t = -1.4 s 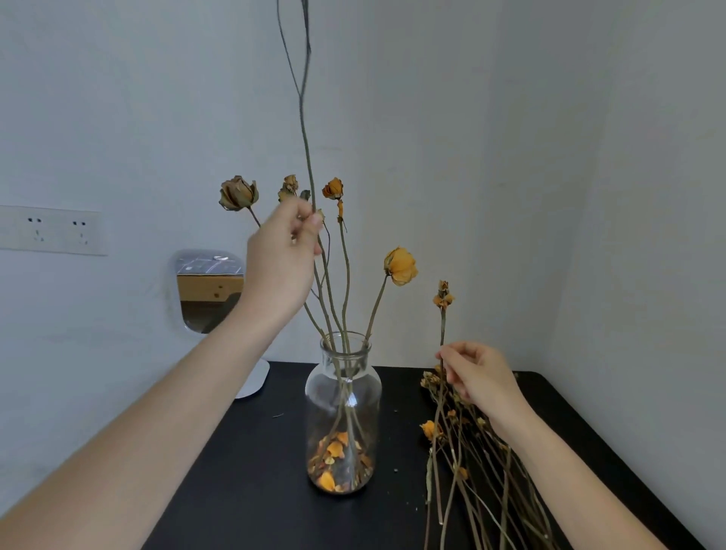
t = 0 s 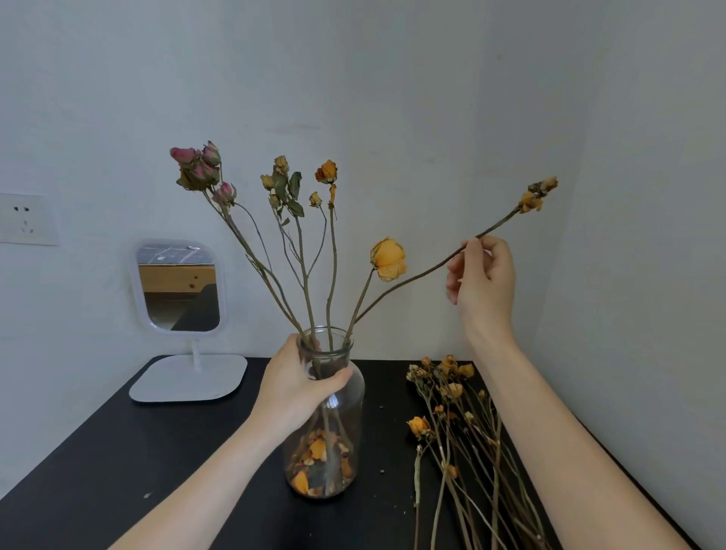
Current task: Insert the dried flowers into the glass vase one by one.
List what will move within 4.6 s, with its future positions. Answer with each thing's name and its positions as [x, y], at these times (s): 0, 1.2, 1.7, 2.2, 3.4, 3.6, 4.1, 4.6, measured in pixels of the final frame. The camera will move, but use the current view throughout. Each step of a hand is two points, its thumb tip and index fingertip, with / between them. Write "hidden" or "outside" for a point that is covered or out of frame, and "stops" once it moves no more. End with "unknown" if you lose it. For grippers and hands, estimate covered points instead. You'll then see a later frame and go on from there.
short dried stem with pale yellow buds: [442, 263] [328, 345] [331, 335] stops
large brown-edged dried rose: hidden hidden hidden [437, 513] [419, 477] [419, 477] [417, 473] [419, 470]
left hand: [355, 369]/[327, 343] [344, 374]/[325, 341] [316, 425]/[289, 406] [444, 478]/[428, 487] [423, 461]/[421, 489] [424, 460]/[418, 484] [417, 456]/[411, 478] [423, 454]/[416, 476]
right hand: [472, 240]/[463, 244] [338, 317]/[334, 319] [416, 366]/[414, 365] [468, 431]/[469, 435] [469, 434]/[472, 435] [473, 414]/[471, 420] [488, 428]/[491, 436] [443, 416]/[445, 431]

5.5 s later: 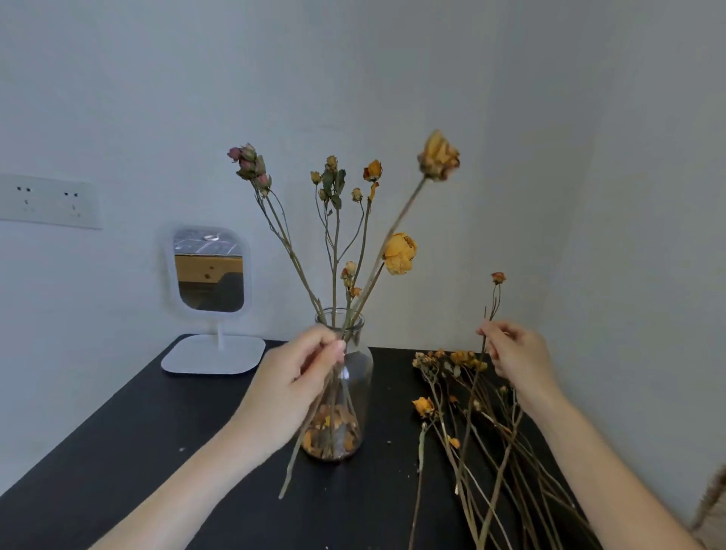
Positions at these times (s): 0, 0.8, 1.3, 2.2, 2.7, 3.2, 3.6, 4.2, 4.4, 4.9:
clear glass vase: [338, 391] [338, 391] [338, 391] [334, 388] [342, 381] [342, 381] [341, 383] [341, 377] [342, 379] [343, 373]
large brown-edged dried rose: [357, 312] [314, 198] [356, 310] [373, 279] stops
small red dried rose: [475, 380] [449, 361] [446, 369] [431, 311] [424, 232] [349, 315] [344, 319] [330, 309] stops
left hand: [345, 345]/[350, 365] [319, 222]/[329, 237] [341, 257]/[343, 266] [353, 351]/[338, 320] [368, 342]/[349, 315] [368, 341]/[348, 313] [367, 343]/[349, 315] [362, 342]/[349, 311] [361, 350]/[336, 312] [418, 438]/[408, 445]
right hand: [484, 322]/[473, 328] [449, 314]/[439, 321] [445, 321]/[438, 329] [460, 270]/[446, 279] [440, 201]/[430, 216] [341, 291]/[342, 297] [334, 301]/[334, 301] [342, 313]/[339, 302] [360, 327]/[356, 326] [457, 409]/[456, 414]

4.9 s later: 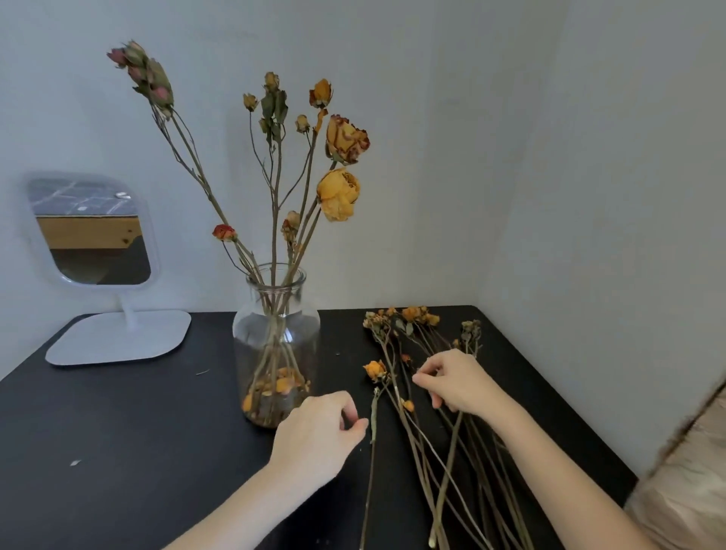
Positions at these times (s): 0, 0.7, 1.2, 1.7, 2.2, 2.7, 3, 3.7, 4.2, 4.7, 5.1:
dried rosebud with thick green stem: [373, 442] [358, 423] [368, 408] [366, 413] [363, 415] [346, 419] [261, 323] [195, 170] [269, 279] stops
orange dried rose on curved stem: [422, 437] [422, 437] [422, 437] [422, 437] [415, 402] [418, 391] [399, 377] [391, 373] [381, 372] [366, 373] [366, 322]
dried cream rose spray with leaves: [414, 442] [428, 412] [441, 385] [421, 427] [404, 414] stops
left hand: [370, 411]/[358, 421] [363, 408]/[355, 424] [379, 383]/[378, 398] [371, 387]/[372, 406] [371, 386]/[370, 405] [353, 395]/[357, 406] [263, 335]/[273, 332] [190, 158]/[200, 163] [273, 251]/[271, 251] [276, 255]/[267, 245] [272, 303]/[242, 292]
right hand: [411, 372]/[410, 376] [407, 371]/[408, 387] [421, 340]/[420, 352] [394, 358]/[401, 351] [390, 359]/[389, 369] [427, 321]/[420, 322] [404, 306]/[399, 308] [394, 300]/[389, 301] [384, 303]/[379, 303] [366, 303]/[361, 304] [381, 264]/[371, 266]

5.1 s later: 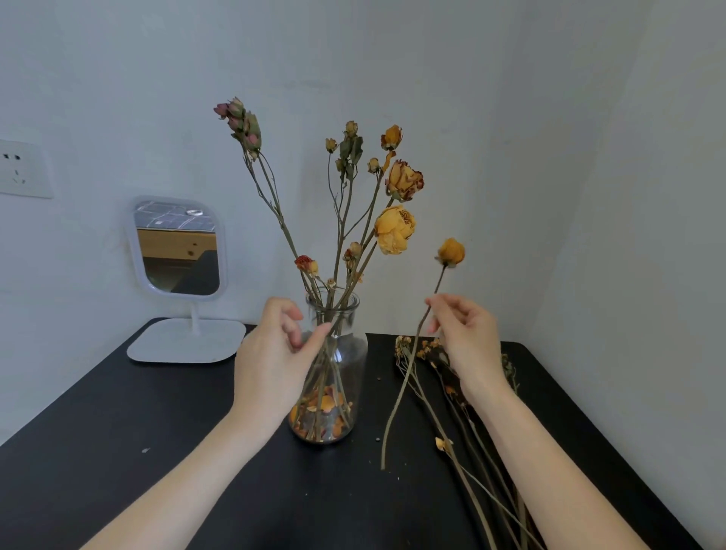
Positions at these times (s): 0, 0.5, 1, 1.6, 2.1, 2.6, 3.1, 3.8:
orange dried rose on curved stem: [415, 352] [463, 233] [466, 234] [428, 230] [357, 291] [348, 307] [350, 302] [338, 303]
left hand: [330, 325]/[305, 312] [351, 330]/[332, 301] [358, 323]/[333, 300] [363, 317]/[325, 299] [364, 319]/[326, 300] [362, 317]/[325, 300] [363, 318]/[327, 301] [407, 447]/[399, 452]
right hand: [433, 296]/[423, 297] [504, 212]/[493, 212] [507, 217]/[494, 215] [448, 214]/[439, 220] [355, 272]/[356, 276] [345, 286]/[347, 292] [348, 281]/[355, 255] [458, 383]/[453, 376]

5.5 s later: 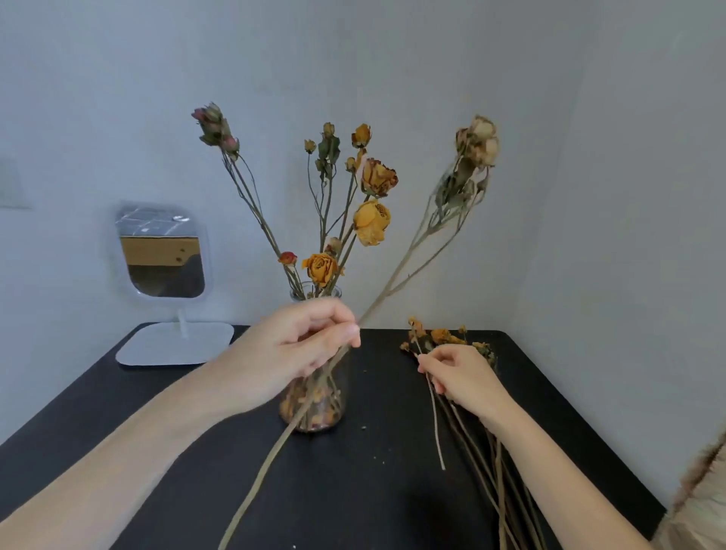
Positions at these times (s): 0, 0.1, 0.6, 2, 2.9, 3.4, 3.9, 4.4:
dried cream rose spray with leaves: [361, 320] [327, 241] [180, 25] [278, 150] [283, 228] stops
small yellow bud on thin pale stem: [432, 397] [417, 383] [390, 349] [378, 362] [379, 343] [366, 271] [345, 263] [324, 284]
left hand: [355, 326]/[364, 346] [307, 263]/[321, 288] [167, 20]/[196, 40] [275, 143]/[284, 157] [268, 220]/[258, 233] [330, 321]/[313, 289] [339, 321]/[315, 291] [337, 319]/[315, 294]
right hand: [416, 349]/[413, 368] [405, 341]/[402, 360] [381, 313]/[376, 327] [368, 326]/[365, 338] [374, 313]/[368, 322] [366, 263]/[355, 269] [345, 253]/[339, 249] [319, 266]/[321, 263]

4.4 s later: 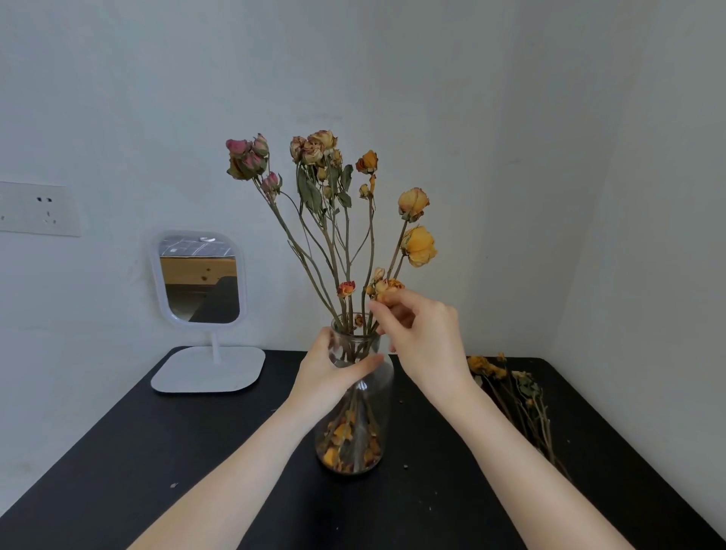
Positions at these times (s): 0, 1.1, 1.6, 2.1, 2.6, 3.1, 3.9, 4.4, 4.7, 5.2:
long dried stem with single orange bud: hidden [526, 501] [521, 488] [506, 473] [486, 434] [377, 211] [342, 155] [366, 247] [368, 281] [384, 284]
long dried spray of small yellow buds: hidden [571, 487] [591, 501] [586, 492] [552, 403] [496, 315] [475, 323] [465, 337] [463, 338] [472, 294]
left hand: [386, 354]/[361, 326] [421, 471]/[420, 465] [511, 456]/[494, 469] [488, 439]/[484, 461] [482, 385]/[485, 397] [377, 251]/[395, 269] [341, 176]/[351, 191] [363, 225]/[369, 237] [372, 238]/[367, 248] [367, 342]/[333, 309]
right hand: [371, 300]/[371, 295] [529, 401]/[528, 405] [536, 457]/[546, 459] [538, 453]/[540, 457] [524, 362]/[522, 364] [484, 315]/[480, 315] [464, 320]/[459, 320] [455, 330]/[451, 329] [452, 334]/[450, 330] [459, 303]/[455, 301]

